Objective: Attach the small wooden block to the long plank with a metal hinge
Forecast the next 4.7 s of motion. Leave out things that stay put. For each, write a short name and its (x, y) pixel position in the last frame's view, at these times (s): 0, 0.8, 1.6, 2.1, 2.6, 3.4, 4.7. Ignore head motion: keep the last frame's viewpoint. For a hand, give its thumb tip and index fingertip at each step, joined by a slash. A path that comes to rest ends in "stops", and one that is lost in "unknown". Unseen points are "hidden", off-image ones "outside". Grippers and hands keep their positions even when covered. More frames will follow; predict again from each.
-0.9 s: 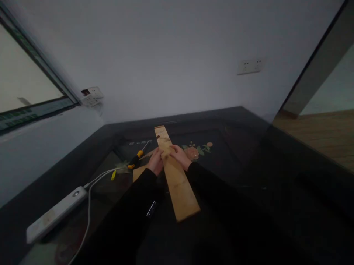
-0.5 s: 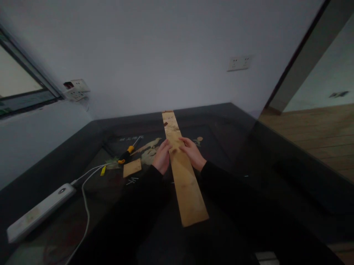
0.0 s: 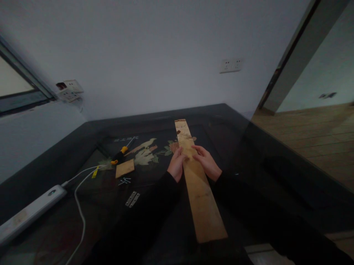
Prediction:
yellow and black screwdriver: (123, 151) (123, 151) (123, 151) (124, 150) (124, 150) (176, 163) (193, 167)
left hand: (188, 156)/(186, 147) (189, 155)/(186, 147) (188, 156)/(187, 146) (140, 146)/(139, 139) (124, 156)/(121, 156) (177, 174)/(176, 171) (191, 193)/(188, 177)
right hand: (192, 155)/(191, 147) (195, 156)/(193, 147) (193, 156)/(192, 147) (199, 156)/(198, 146) (202, 159)/(199, 151) (201, 158)/(198, 152) (191, 171)/(189, 172)

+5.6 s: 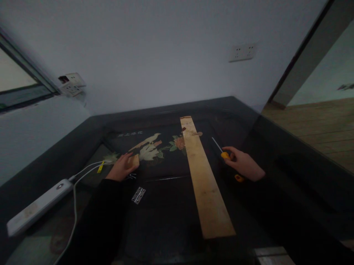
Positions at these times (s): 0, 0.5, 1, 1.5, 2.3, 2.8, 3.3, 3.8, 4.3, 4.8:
long wooden plank: (199, 166) (199, 166) (199, 166) (199, 166) (200, 168) (203, 177) (203, 177) (200, 169) stops
small wooden block: (133, 161) (133, 161) (143, 156) (176, 153) stops
metal hinge: (138, 195) (138, 195) (138, 195) (138, 195) (138, 195) (138, 195) (138, 195) (138, 195) (140, 192) (173, 178)
left hand: (137, 165)/(133, 154) (137, 164)/(134, 154) (147, 162)/(144, 148) (180, 158)/(177, 145) (194, 177)/(189, 159) (197, 189)/(195, 169) (198, 198)/(199, 180) (148, 183)/(154, 175) (132, 210)/(141, 195) (176, 200)/(182, 183)
right hand: (224, 159)/(222, 150) (224, 160)/(224, 150) (225, 160)/(224, 151) (228, 162)/(229, 151) (207, 171)/(205, 154) (212, 184)/(208, 165) (215, 194)/(210, 173) (209, 183)/(206, 165) stops

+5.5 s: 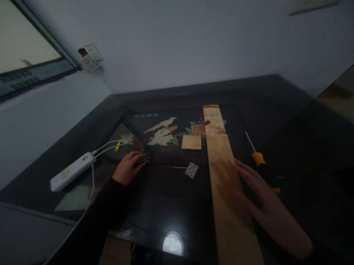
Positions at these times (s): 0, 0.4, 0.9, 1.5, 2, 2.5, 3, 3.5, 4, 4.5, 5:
metal hinge: (191, 170) (191, 170) (191, 170) (194, 170) (191, 170) (198, 167) (212, 183) (211, 184) (211, 181) (218, 180) (213, 181)
bunch of screws: (145, 159) (161, 171) (198, 192) stops
left hand: (145, 162)/(147, 156) (161, 173)/(162, 169) (199, 195)/(200, 191) (191, 171)/(193, 162) (190, 177)/(190, 165) (200, 168)/(197, 162) (213, 178)/(213, 170) (212, 183)/(213, 176) (208, 179)/(210, 172) (211, 187)/(220, 178) (208, 181)/(211, 171)
right hand: (238, 190)/(233, 166) (240, 190)/(235, 166) (239, 189)/(235, 166) (241, 188)/(235, 167) (244, 186)/(236, 165) (228, 178)/(218, 165) (217, 182)/(219, 189) (214, 181)/(218, 187) (212, 181)/(215, 191) (213, 183)/(215, 190) (217, 180)/(217, 189)

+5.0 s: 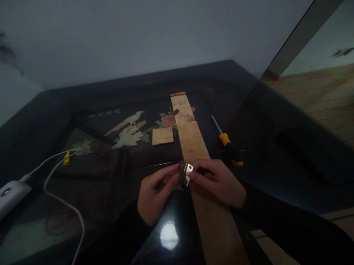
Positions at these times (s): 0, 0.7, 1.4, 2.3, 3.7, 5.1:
metal hinge: (185, 174) (186, 177) (174, 170) (165, 165) (165, 164) (183, 148)
left hand: (179, 176)/(182, 165) (184, 177)/(189, 171) (177, 169)/(175, 168) (169, 164)/(166, 161) (169, 163)/(165, 161) (183, 147)/(178, 150)
right hand: (187, 174)/(190, 182) (187, 174)/(192, 182) (185, 175)/(187, 181) (174, 196)/(170, 189) (171, 193)/(173, 188) (203, 140)/(201, 145)

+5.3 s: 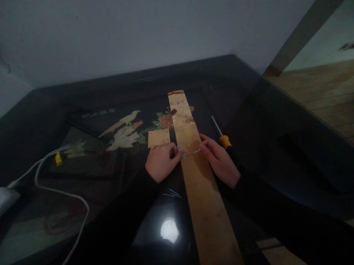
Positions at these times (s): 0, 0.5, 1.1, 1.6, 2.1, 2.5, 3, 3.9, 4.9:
single silver screw: (197, 151) (199, 148) (192, 157) (197, 154) (194, 153) (197, 154) (199, 152) (198, 151) (193, 178)
left hand: (182, 151)/(175, 158) (183, 149)/(177, 155) (184, 149)/(177, 154) (182, 150)/(176, 155) (183, 149)/(179, 139) (184, 148)/(182, 135) (188, 150)/(178, 135) (185, 150)/(181, 143) (182, 155)/(180, 142)
right hand: (200, 145)/(199, 152) (202, 142)/(205, 150) (196, 152)/(198, 153) (199, 148)/(199, 151) (196, 150)/(197, 152) (200, 146)/(199, 150) (201, 147)/(201, 151) (202, 145)/(202, 148) (192, 172)/(189, 169)

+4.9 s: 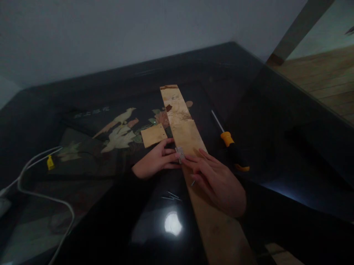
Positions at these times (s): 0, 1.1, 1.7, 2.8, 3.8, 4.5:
single silver screw: (193, 183) (192, 183) (192, 181) (180, 144) (177, 150) (181, 147)
left hand: (180, 156)/(178, 142) (177, 148)/(178, 142) (181, 150)/(179, 142) (183, 151)/(178, 144) (184, 153)/(183, 152) (183, 153)/(181, 151)
right hand: (192, 176)/(188, 172) (190, 177)/(188, 174) (191, 175)/(188, 173) (179, 142)/(184, 142) (174, 148)/(181, 145) (219, 148)/(220, 136)

